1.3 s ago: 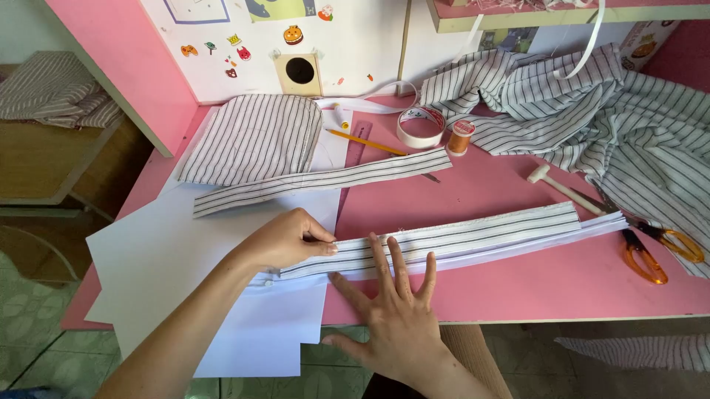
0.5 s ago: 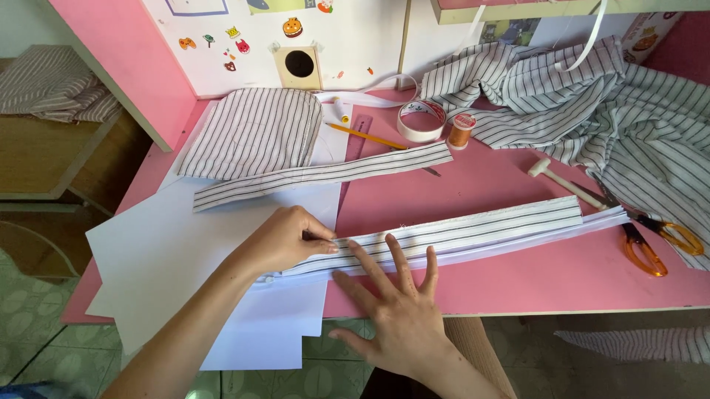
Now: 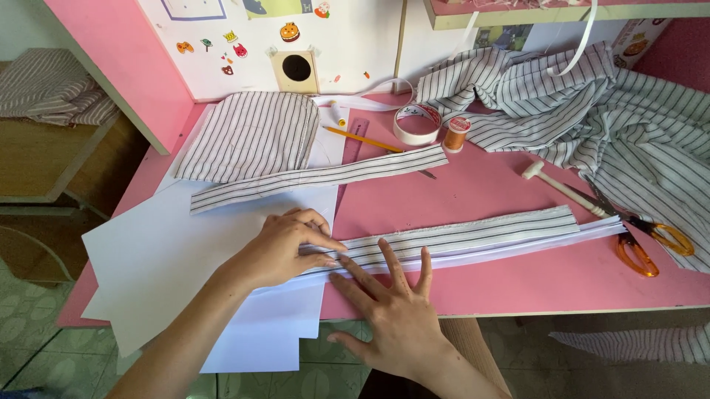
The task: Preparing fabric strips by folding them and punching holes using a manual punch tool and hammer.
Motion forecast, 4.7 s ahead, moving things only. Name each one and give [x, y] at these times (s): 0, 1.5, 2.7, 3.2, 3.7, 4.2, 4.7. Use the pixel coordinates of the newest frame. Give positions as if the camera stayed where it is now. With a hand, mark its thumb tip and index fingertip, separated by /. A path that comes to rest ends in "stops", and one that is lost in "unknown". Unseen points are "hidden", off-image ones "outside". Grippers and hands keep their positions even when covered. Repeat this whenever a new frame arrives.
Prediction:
left hand: [335, 263]/[348, 253] [452, 227]/[447, 232] [451, 232]/[454, 220] [450, 235]/[450, 220] [448, 234]/[444, 227] [437, 226]/[434, 227] [401, 239]/[399, 233]
right hand: [328, 337]/[332, 271] [439, 296]/[461, 250] [440, 296]/[467, 253] [441, 297]/[467, 255] [441, 295]/[465, 252] [401, 308]/[423, 257] [404, 301]/[422, 250]

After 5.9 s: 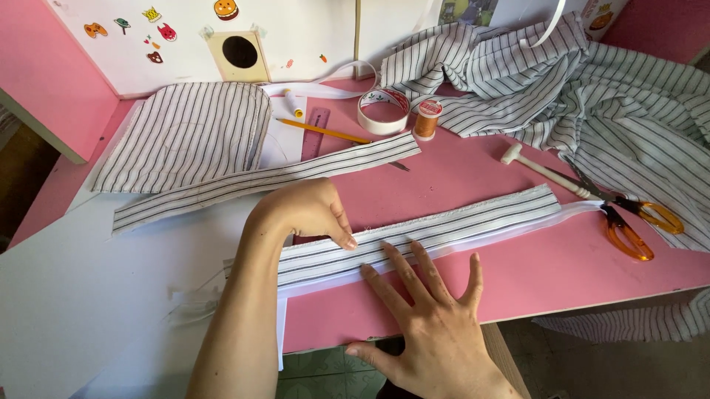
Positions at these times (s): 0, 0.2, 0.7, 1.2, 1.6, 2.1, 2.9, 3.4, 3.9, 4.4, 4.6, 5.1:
striped fabric strip with white zipper: [394, 242] [395, 242] [394, 243] [392, 242] [399, 236] [419, 249] [425, 245] [410, 248] [410, 249] [412, 249] [421, 247] [426, 253]
left hand: [351, 250]/[347, 245] [352, 254]/[347, 245] [349, 255]/[337, 247] [353, 259]/[344, 248] [389, 228]/[387, 202] [514, 200]/[503, 206] [510, 193]/[519, 190] [470, 210]/[500, 212] [505, 211]/[504, 212] [501, 217]/[497, 204] [500, 218]/[500, 206] [490, 212]/[527, 206]
right hand: [343, 349]/[365, 265] [343, 348]/[365, 264] [328, 349]/[352, 250] [450, 287]/[481, 230] [498, 270]/[509, 229] [496, 272]/[514, 233] [485, 284]/[506, 232] [490, 291]/[504, 235] [498, 289]/[515, 230] [500, 286]/[515, 229] [502, 286]/[514, 228] [503, 290]/[525, 228]

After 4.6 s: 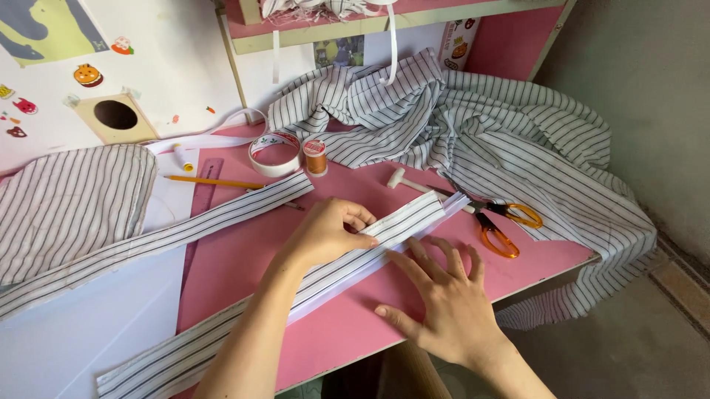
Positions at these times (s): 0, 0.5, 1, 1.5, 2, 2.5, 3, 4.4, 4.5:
striped fabric strip with white zipper: [305, 288] [312, 293] [312, 291] [315, 290] [311, 292] [309, 288] [294, 304] [277, 317] [282, 312]
left hand: [375, 245]/[377, 232] [367, 241]/[402, 229] [364, 243]/[403, 233] [366, 242]/[405, 231] [365, 242]/[406, 232] [370, 243]/[410, 234] [433, 278]/[409, 235] outside outside
right hand: [379, 312]/[390, 252] [384, 315]/[399, 251] [417, 290]/[432, 231] [421, 276]/[442, 217] [416, 277]/[432, 219] [415, 270]/[439, 215] [424, 274]/[441, 222] [396, 314]/[389, 236] [399, 317]/[388, 250]

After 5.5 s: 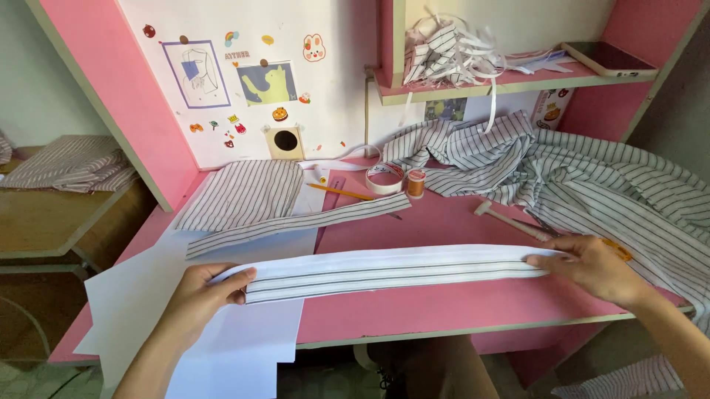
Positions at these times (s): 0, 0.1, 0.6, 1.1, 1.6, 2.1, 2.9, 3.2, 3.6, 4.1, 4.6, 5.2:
striped fabric strip with white zipper: [394, 270] [388, 272] [385, 285] [371, 290] [372, 289] [369, 291] [372, 290] [373, 289] [374, 289] [376, 291] [380, 291] [390, 291]
left hand: [255, 271]/[260, 280] [251, 275]/[247, 289] [280, 270]/[261, 243] [460, 303]/[434, 256] [457, 305]/[437, 256] [456, 306]/[435, 256] [456, 308]/[435, 256] [457, 310]/[436, 257] [457, 309]/[436, 256] [460, 308]/[438, 257] [533, 296]/[490, 250] [349, 332]/[301, 288]
right hand: [531, 259]/[528, 259] [533, 254]/[528, 260] [553, 231]/[547, 215] [457, 305]/[463, 250] [524, 267]/[514, 258] [513, 266]/[517, 264] [547, 266]/[511, 254] [520, 264]/[512, 255] [536, 277]/[517, 264] [553, 285]/[510, 267] [542, 291]/[513, 268] [550, 290]/[517, 269]

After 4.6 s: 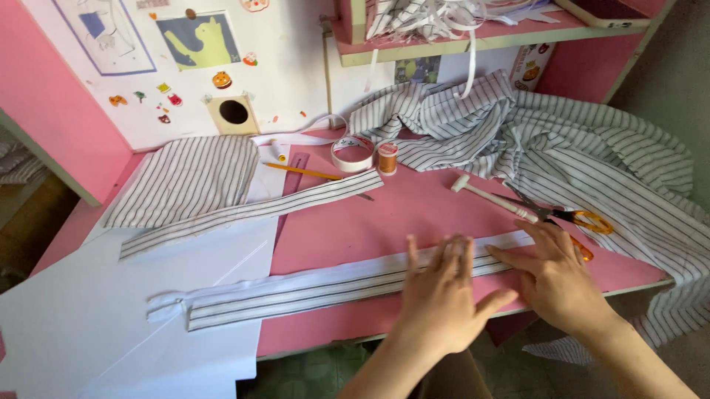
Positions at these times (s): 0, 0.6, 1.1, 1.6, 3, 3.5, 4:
striped fabric strip with white zipper: [349, 284] [361, 284] [343, 284] [344, 281] [314, 272] stops
slim metal hand tool: [365, 196] [365, 196] [365, 196] [365, 196] [365, 196] [365, 196] [377, 215]
left hand: [518, 291]/[469, 236] [315, 339]/[256, 293] [240, 329]/[193, 299] [236, 327]/[196, 298] [244, 249]/[245, 231] [335, 196]/[339, 183] [371, 211]/[369, 214]
right hand: [522, 273]/[492, 249] [530, 271]/[496, 251] [574, 258]/[568, 249] unknown

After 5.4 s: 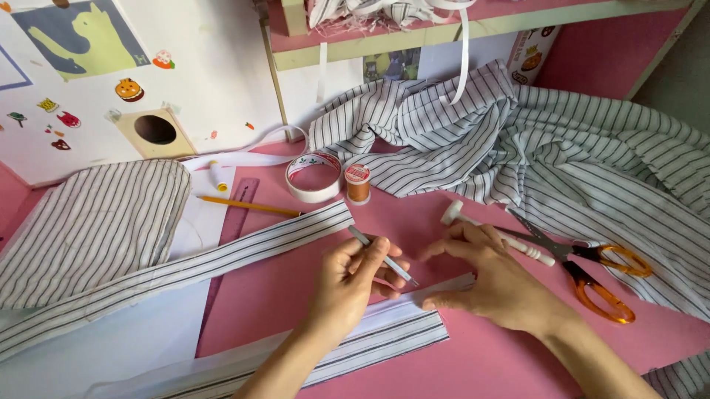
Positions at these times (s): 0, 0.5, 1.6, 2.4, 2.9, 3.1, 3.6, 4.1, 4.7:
slim metal hand tool: [383, 256] [399, 274] [431, 263] [431, 266] [431, 268] [429, 267] [430, 269] [436, 272] [438, 283]
left hand: [384, 242]/[398, 255] [410, 265]/[416, 272] [431, 286]/[427, 283] [431, 288]/[426, 287] [433, 291]/[425, 290] [431, 289]/[423, 290] [431, 291]/[422, 292] [434, 296]/[424, 299] [440, 298]/[433, 299]
right hand: [424, 307]/[418, 266] [429, 302]/[422, 297] [430, 300]/[432, 303] [431, 301]/[429, 302] [432, 302]/[430, 303] [430, 301]/[429, 306] [430, 302]/[431, 302] [435, 294]/[428, 293] [366, 212]/[369, 221]

